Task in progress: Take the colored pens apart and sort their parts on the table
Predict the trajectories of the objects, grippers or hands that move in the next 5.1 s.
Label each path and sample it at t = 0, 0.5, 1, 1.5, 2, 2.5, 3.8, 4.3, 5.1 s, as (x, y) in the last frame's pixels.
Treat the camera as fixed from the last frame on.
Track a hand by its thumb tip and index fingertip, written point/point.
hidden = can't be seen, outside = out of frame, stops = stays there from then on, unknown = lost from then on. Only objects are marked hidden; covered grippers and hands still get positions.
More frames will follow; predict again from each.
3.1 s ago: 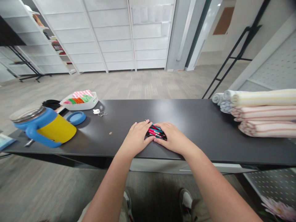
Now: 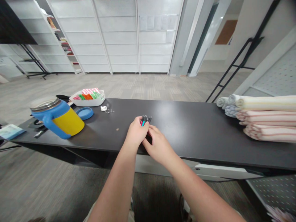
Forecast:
bunch of colored pens: (145, 122) (151, 120) (131, 115) (117, 122) (115, 124) (125, 122) (117, 121) stops
teal pen with black grip: hidden (160, 131) (159, 134) (160, 135) (159, 132) (159, 133) (164, 123) (160, 126) (165, 129)
teal pen with black grip: hidden hidden (148, 122) (148, 122) (142, 116) (131, 118) hidden hidden hidden
small metal pen tip: hidden hidden hidden hidden hidden hidden (158, 113) (171, 126) (175, 130)
black pen grip sleeve: hidden hidden hidden hidden hidden hidden (160, 117) (166, 126) (170, 130)
left hand: (147, 122)/(143, 117) (152, 127)/(148, 121) (129, 122)/(128, 119) (131, 119)/(130, 110) (141, 119)/(142, 117) (120, 117)/(122, 113) (158, 121)/(157, 125) (160, 128)/(161, 126) (165, 132)/(165, 130)
right hand: (143, 137)/(139, 127) (166, 131)/(160, 129) (156, 137)/(155, 132) (157, 136)/(156, 132) (158, 136)/(156, 133) (158, 136)/(156, 134) (168, 126)/(166, 126) (176, 130)/(175, 130) (176, 131)/(174, 134)

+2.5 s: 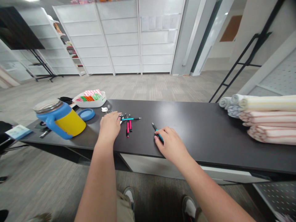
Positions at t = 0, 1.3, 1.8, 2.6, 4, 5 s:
bunch of colored pens: (124, 123) (116, 122) stops
teal pen with black grip: (158, 134) (162, 124) (159, 127) (163, 130) (165, 131) (162, 131)
small metal pen tip: hidden (157, 113) (172, 127) (176, 131) hidden (177, 131)
black pen grip sleeve: hidden (159, 118) (164, 127) (168, 131) (171, 130) (168, 131)
left hand: (120, 118)/(122, 114) (156, 123)/(156, 126) (159, 129)/(160, 127) (163, 133)/(164, 131) (165, 131)/(165, 133) (162, 133)/(162, 133)
right hand: (157, 137)/(155, 135) (166, 127)/(165, 127) (175, 132)/(174, 131) (174, 133)/(173, 135) (176, 129)/(176, 138) (172, 133)/(171, 130)

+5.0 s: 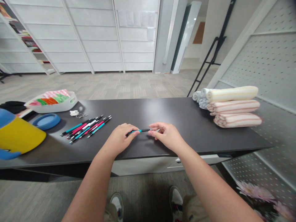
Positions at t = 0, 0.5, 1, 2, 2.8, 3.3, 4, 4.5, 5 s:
teal pen with black grip: (139, 131) (137, 129) (138, 130) (144, 133) (143, 132) (145, 128) (145, 128) (145, 129) (149, 132)
small metal pen tip: (152, 129) (165, 126) (185, 118) stops
left hand: (139, 133)/(140, 133) (137, 130)/(138, 132) (138, 131)/(138, 133) (143, 135)/(144, 134) (143, 134)/(142, 135) (144, 131)/(145, 129) (144, 132)/(145, 128) (142, 132)/(145, 128) (148, 136)/(150, 127)
right hand: (149, 132)/(149, 129) (167, 125)/(165, 125) (186, 119)/(186, 116) (148, 132)/(147, 136) (149, 131)/(148, 132) (156, 121)/(152, 128) (154, 124)/(150, 132) (154, 125)/(149, 134) (153, 127)/(153, 138)

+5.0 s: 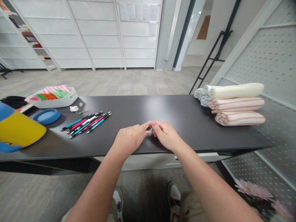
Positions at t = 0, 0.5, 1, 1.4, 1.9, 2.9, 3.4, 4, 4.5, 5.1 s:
teal pen with black grip: (148, 129) (147, 128) (147, 129) (146, 130) (148, 136) (148, 134) (148, 132) (148, 132) (149, 140) (149, 137)
black pen grip sleeve: (149, 128) (150, 128) (150, 128) (150, 128) (150, 130) (150, 133) (150, 131) (149, 131) (156, 136) (152, 133)
left hand: (146, 133)/(149, 124) (144, 131)/(145, 132) (144, 132)/(144, 132) (150, 139)/(146, 134) (156, 142)/(147, 138) (155, 141)/(143, 137) (155, 138)/(142, 137) (153, 139)/(145, 135) (154, 142)/(147, 141) (158, 141)/(145, 139)
right hand: (152, 123)/(152, 134) (148, 125)/(149, 132) (148, 128)/(148, 132) (143, 134)/(152, 138) (146, 129)/(148, 140) (152, 126)/(159, 139) (153, 124)/(161, 136) (149, 125)/(156, 136) (142, 134)/(148, 143) (148, 127)/(148, 140)

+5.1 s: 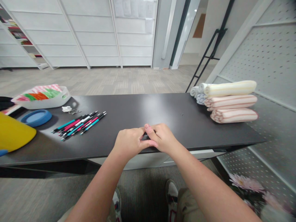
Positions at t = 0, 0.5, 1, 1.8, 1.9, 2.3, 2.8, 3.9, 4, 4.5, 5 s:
teal pen with black grip: (145, 136) (141, 131) (143, 128) (142, 130) (141, 130) (140, 130) (143, 126) (145, 130) (146, 130) (130, 127) (134, 128)
black pen grip sleeve: (147, 133) (143, 129) (144, 127) (142, 129) (141, 129) (140, 129) (144, 125) (144, 130) (145, 129) (167, 114) (153, 119)
left hand: (155, 141)/(142, 138) (148, 135)/(139, 133) (143, 132)/(141, 131) (143, 132)/(136, 136) (142, 132)/(135, 136) (142, 131)/(134, 136) (141, 130)/(143, 128) (142, 133)/(142, 135) (143, 133)/(142, 135) (133, 128)/(129, 133) (136, 129)/(131, 134)
right hand: (144, 126)/(144, 139) (145, 125)/(155, 135) (146, 123)/(153, 133) (144, 125)/(150, 137) (143, 126)/(149, 137) (143, 126)/(148, 137) (150, 121)/(151, 133) (144, 126)/(150, 137) (147, 124)/(152, 138) (172, 108)/(167, 125) (152, 121)/(152, 120)

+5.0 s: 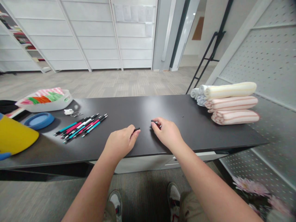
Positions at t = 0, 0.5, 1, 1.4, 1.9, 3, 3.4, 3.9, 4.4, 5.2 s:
teal pen with black grip: (135, 130) (133, 125) (130, 124) (125, 122) (125, 122) (138, 131) (139, 129) (139, 132) (136, 128) (131, 127)
black pen grip sleeve: (154, 121) (151, 125) (147, 124) (131, 132) (131, 132) hidden hidden hidden hidden hidden
left hand: (137, 132)/(132, 136) (134, 129)/(135, 127) (130, 127)/(131, 126) (125, 126)/(126, 126) (125, 126)/(126, 127) (139, 135)/(141, 127) (138, 133)/(138, 129) (136, 131)/(138, 137) (136, 130)/(135, 127) (132, 125)/(129, 127)
right hand: (153, 124)/(153, 123) (153, 125)/(156, 126) (150, 122)/(154, 127) (141, 121)/(144, 130) (138, 129)/(138, 131) (140, 129)/(144, 138) (146, 120)/(152, 133) (144, 124)/(152, 136) (147, 120)/(150, 133) (142, 125)/(139, 131)

